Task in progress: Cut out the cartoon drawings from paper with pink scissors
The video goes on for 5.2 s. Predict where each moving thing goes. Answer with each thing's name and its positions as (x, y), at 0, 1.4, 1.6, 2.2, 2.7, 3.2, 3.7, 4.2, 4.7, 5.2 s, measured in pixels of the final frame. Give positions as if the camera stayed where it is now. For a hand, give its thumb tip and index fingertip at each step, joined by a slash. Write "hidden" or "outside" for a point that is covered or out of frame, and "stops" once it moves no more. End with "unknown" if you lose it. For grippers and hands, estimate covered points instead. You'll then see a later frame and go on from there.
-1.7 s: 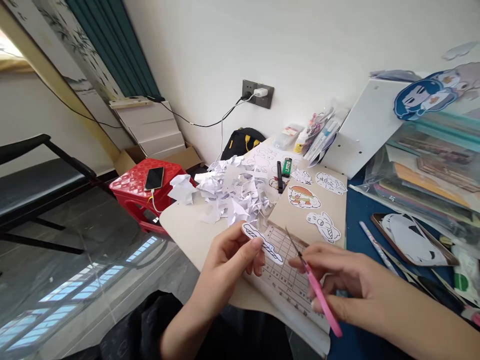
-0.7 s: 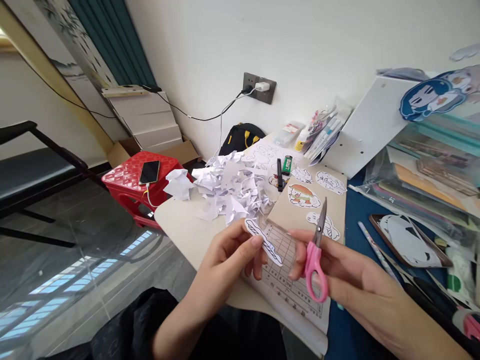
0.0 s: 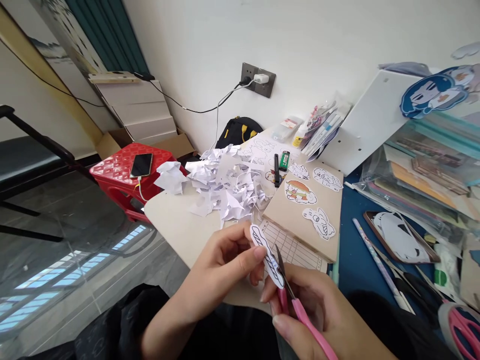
pink-handled scissors: (294, 302) (295, 302) (296, 302) (296, 304) (297, 304) (297, 305) (296, 304) (297, 304) (295, 305) (302, 315)
narrow cartoon paper cutout: (267, 256) (272, 267) (272, 267) (271, 269) (272, 272) (271, 272) (271, 273) (272, 271) (274, 275) (279, 278)
left hand: (272, 249)/(264, 270) (282, 262)/(267, 279) (282, 262)/(266, 281) (282, 268)/(267, 281) (282, 277)/(268, 283) (282, 282)/(266, 283) (280, 279)/(265, 283) (280, 261)/(264, 275) (287, 268)/(267, 285) (288, 277)/(270, 293)
right hand: (276, 329)/(267, 310) (274, 318)/(265, 303) (273, 319)/(261, 308) (277, 317)/(272, 323) (277, 316)/(276, 324) (280, 325)/(282, 332) (279, 321)/(288, 329) (279, 323)/(270, 311) (276, 330)/(266, 310) (280, 332)/(278, 319)

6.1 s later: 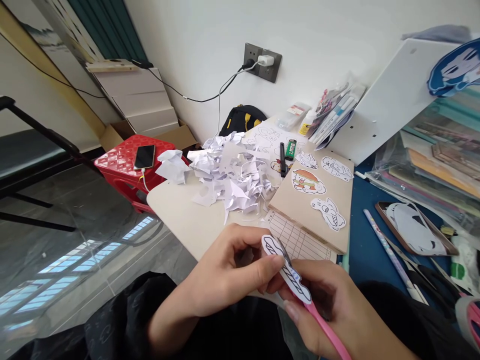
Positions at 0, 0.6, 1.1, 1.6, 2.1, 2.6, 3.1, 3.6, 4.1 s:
pink-handled scissors: (311, 306) (307, 305) (308, 306) (309, 307) (310, 306) (307, 301) (304, 298) (301, 294) (297, 290)
left hand: (296, 269)/(277, 289) (293, 264)/(272, 288) (290, 260)/(271, 287) (291, 263)/(274, 287) (294, 268)/(276, 287) (296, 273)/(273, 289) (293, 265)/(274, 288) (294, 268)/(276, 288) (292, 265)/(280, 284)
right hand: (282, 314)/(263, 314) (283, 312)/(258, 304) (284, 315)/(260, 309) (284, 308)/(262, 309) (284, 310)/(262, 314) (282, 316)/(272, 323) (278, 310)/(280, 335) (281, 311)/(287, 331) (284, 308)/(298, 321)

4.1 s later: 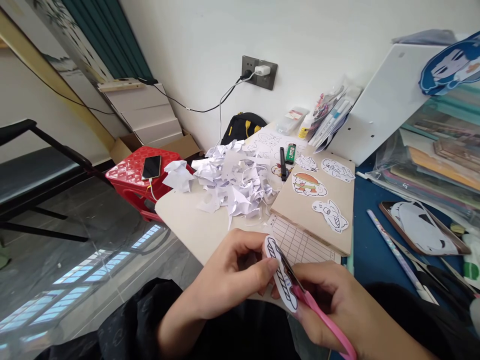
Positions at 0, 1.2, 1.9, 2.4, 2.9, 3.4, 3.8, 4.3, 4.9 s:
pink-handled scissors: (301, 293) (303, 295) (305, 292) (320, 295) (343, 267) (359, 260) (345, 260) (323, 309) (315, 304)
narrow cartoon paper cutout: (281, 274) (275, 278) (276, 266) (266, 248) (263, 241) (266, 243) (268, 245) (267, 246) (266, 253)
left hand: (292, 267)/(283, 286) (293, 272)/(276, 287) (282, 248)/(272, 276) (268, 229)/(260, 257) (265, 223)/(264, 255) (269, 227)/(265, 259) (270, 227)/(265, 256) (267, 228)/(263, 260) (270, 232)/(262, 261)
right hand: (290, 311)/(303, 324) (287, 321)/(278, 326) (285, 312)/(283, 316) (318, 350)/(311, 319) (326, 299)/(322, 280) (325, 271)/(310, 261) (336, 295)/(305, 274) outside/(316, 338) (303, 337)/(300, 341)

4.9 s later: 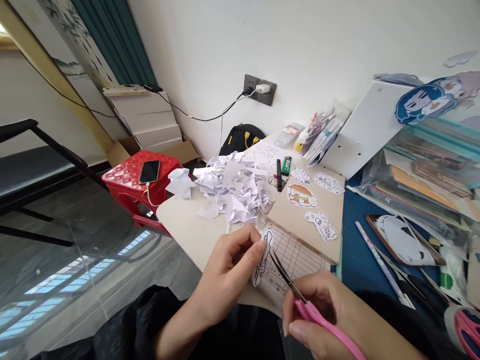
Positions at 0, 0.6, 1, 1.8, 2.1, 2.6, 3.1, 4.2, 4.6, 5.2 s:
narrow cartoon paper cutout: (263, 258) (270, 278) (276, 285) (273, 285) (274, 285) (278, 285) (283, 288) (285, 284) (286, 285) (290, 290)
left hand: (267, 238)/(258, 265) (279, 258)/(263, 280) (283, 261)/(266, 295) (282, 262)/(267, 293) (282, 260)/(266, 296) (278, 257)/(272, 278) (284, 260)/(276, 281) (288, 262)/(278, 281) (283, 261)/(276, 281) (283, 264)/(272, 281)
right hand: (294, 338)/(291, 341) (285, 326)/(279, 329) (284, 327)/(279, 330) (278, 318)/(284, 322) (279, 319)/(278, 325) (279, 322)/(274, 328) (285, 330)/(290, 324) (290, 324)/(287, 327) (281, 329)/(278, 325) (282, 330)/(276, 324)

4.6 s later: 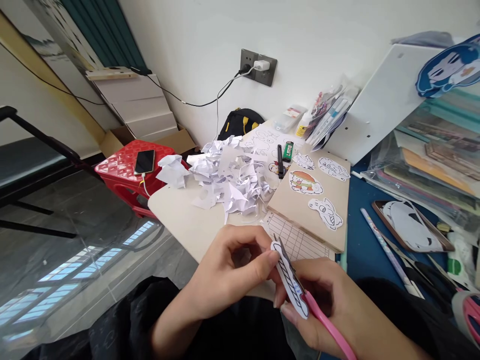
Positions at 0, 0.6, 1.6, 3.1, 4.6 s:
narrow cartoon paper cutout: (289, 280) (293, 286) (297, 285) stops
left hand: (286, 254)/(278, 275) (285, 257)/(274, 275) (288, 258)/(278, 282) (287, 264)/(280, 286) (290, 259)/(277, 277)
right hand: (283, 321)/(280, 318) (284, 322)/(277, 317) (288, 327)/(272, 314) (283, 319)/(272, 315) (285, 325)/(270, 310)

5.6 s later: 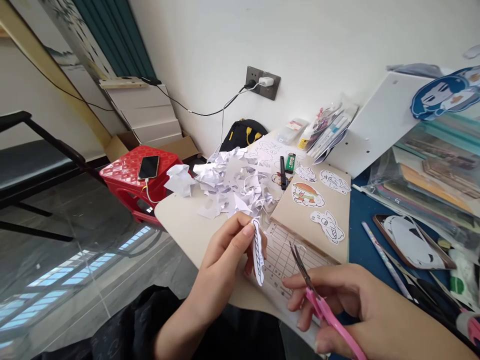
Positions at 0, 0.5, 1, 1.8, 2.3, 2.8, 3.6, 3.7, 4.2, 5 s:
pink-handled scissors: (317, 300) (303, 307) (318, 292) (322, 295) (312, 306) (310, 304) (310, 306) (310, 306) (310, 306) (310, 310)
narrow cartoon paper cutout: (257, 252) (232, 230) (266, 245) (274, 259) (275, 267) (290, 285) (295, 290) (296, 290) (295, 291) (291, 299)
left hand: (253, 225)/(256, 250) (241, 210)/(235, 233) (262, 224)/(261, 238) (272, 236)/(267, 251) (274, 241)/(268, 258) (293, 265)/(281, 278) (295, 270)/(282, 281) (296, 270)/(282, 281) (295, 272)/(281, 280) (297, 277)/(281, 285)
right hand: (312, 355)/(283, 293) outside/(284, 326) (314, 312)/(315, 313) (306, 338)/(292, 299) (303, 333)/(301, 325) (297, 329)/(288, 312) (283, 337)/(282, 312) (282, 338)/(283, 312) (278, 345)/(283, 316) outside/(298, 327)

